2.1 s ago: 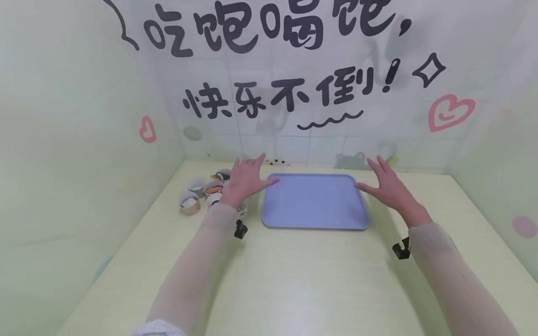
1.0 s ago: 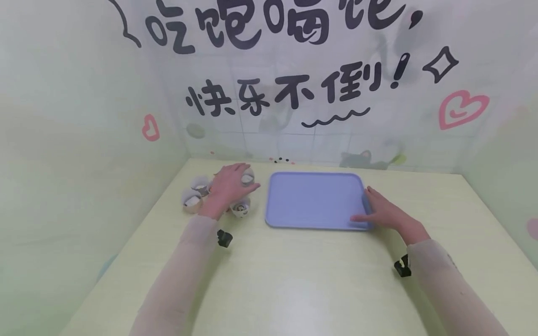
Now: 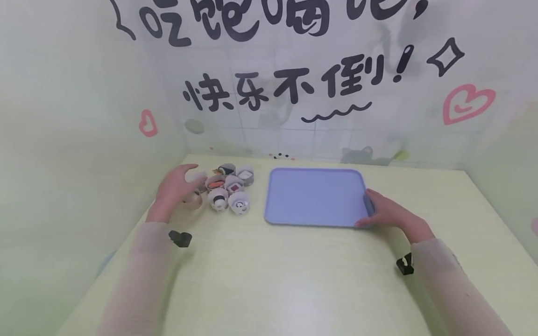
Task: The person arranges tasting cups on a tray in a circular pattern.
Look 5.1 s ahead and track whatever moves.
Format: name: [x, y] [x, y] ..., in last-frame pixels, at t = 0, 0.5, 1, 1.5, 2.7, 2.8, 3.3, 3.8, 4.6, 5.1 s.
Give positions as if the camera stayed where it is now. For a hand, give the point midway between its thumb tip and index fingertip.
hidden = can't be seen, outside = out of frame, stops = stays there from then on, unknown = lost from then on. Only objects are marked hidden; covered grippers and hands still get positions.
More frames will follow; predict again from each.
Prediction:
pink tasting cup with white food: [192, 200] [192, 200] [192, 200] [191, 197] [187, 189] [187, 189] [198, 178] [221, 172] [258, 165] [280, 163]
left hand: [195, 171] [180, 177] [179, 191] [182, 196] [177, 187] [177, 185] [188, 174] [210, 168] [247, 162] [270, 160]

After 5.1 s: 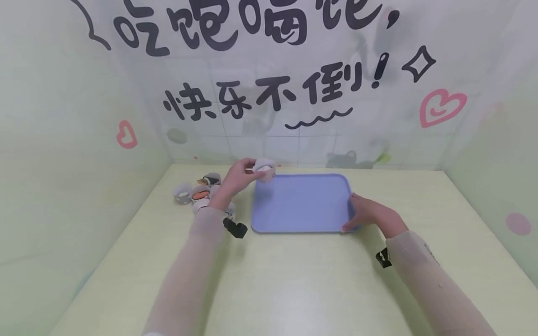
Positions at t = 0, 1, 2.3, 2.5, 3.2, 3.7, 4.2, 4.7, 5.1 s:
pink tasting cup with white food: [265, 170] [292, 174] [298, 178] stops
left hand: [254, 167] [283, 173] [288, 174] [287, 173] [275, 166] [267, 159] [257, 157] [240, 156] [220, 161]

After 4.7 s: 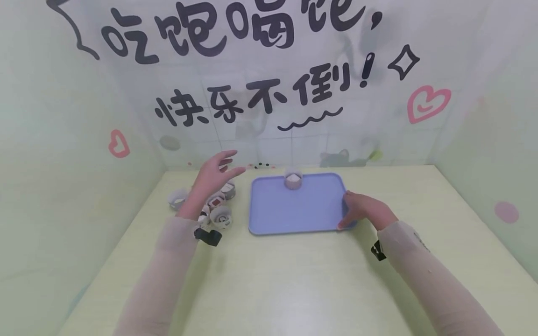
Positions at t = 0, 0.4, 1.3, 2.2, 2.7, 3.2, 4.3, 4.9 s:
gray-blue tasting cup with pale food: [177, 201] [177, 201] [177, 201] [177, 201] [178, 199] [178, 194] [191, 178] [227, 175]
left hand: [233, 159] [214, 165] [176, 181] [166, 193] [170, 198] [170, 193] [183, 175] [218, 173]

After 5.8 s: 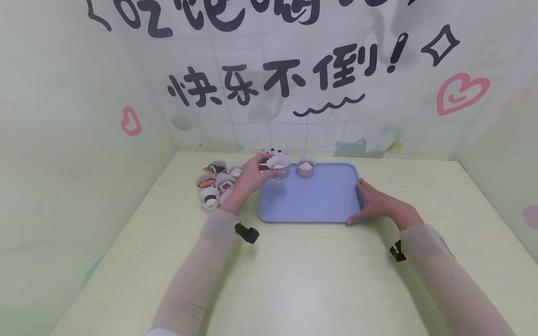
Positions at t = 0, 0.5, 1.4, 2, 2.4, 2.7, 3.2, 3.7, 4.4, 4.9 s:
gray-blue tasting cup with pale food: [279, 166] [291, 168] [307, 172] [311, 183] [319, 181] [320, 176] stops
left hand: [270, 162] [282, 166] [298, 171] [302, 181] [306, 180] [307, 178] [300, 179] [284, 172] [237, 169] [204, 182]

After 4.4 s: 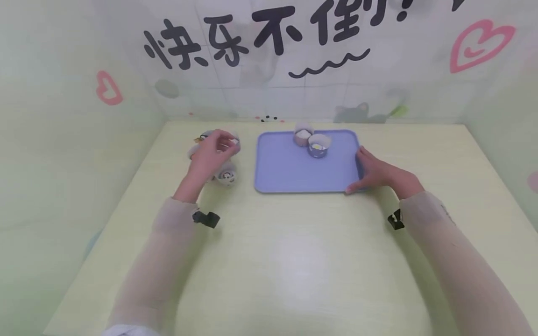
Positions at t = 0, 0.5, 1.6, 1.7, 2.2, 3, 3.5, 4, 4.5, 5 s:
white tasting cup with black-banded sushi: [202, 174] [202, 174] [203, 173] [202, 173] [202, 173] [199, 174] [206, 169] [221, 167] [235, 166] [251, 165]
left hand: [228, 143] [194, 158] [194, 173] [194, 172] [195, 172] [190, 170] [196, 166] [211, 164] [226, 164] [242, 162]

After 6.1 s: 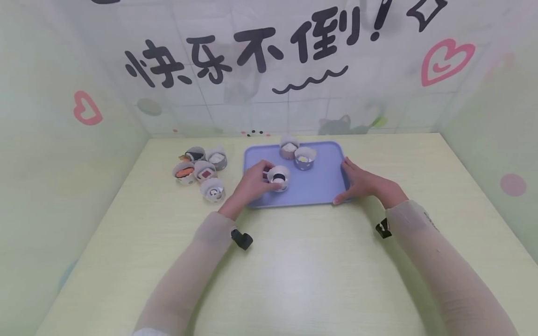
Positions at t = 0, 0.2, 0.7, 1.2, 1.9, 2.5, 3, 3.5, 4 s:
white tasting cup with black-banded sushi: [278, 178] [284, 179] [293, 176] [299, 174] [308, 169] stops
left hand: [271, 177] [276, 177] [286, 174] [292, 172] [300, 168] [301, 166] [296, 166] [291, 165] [276, 163]

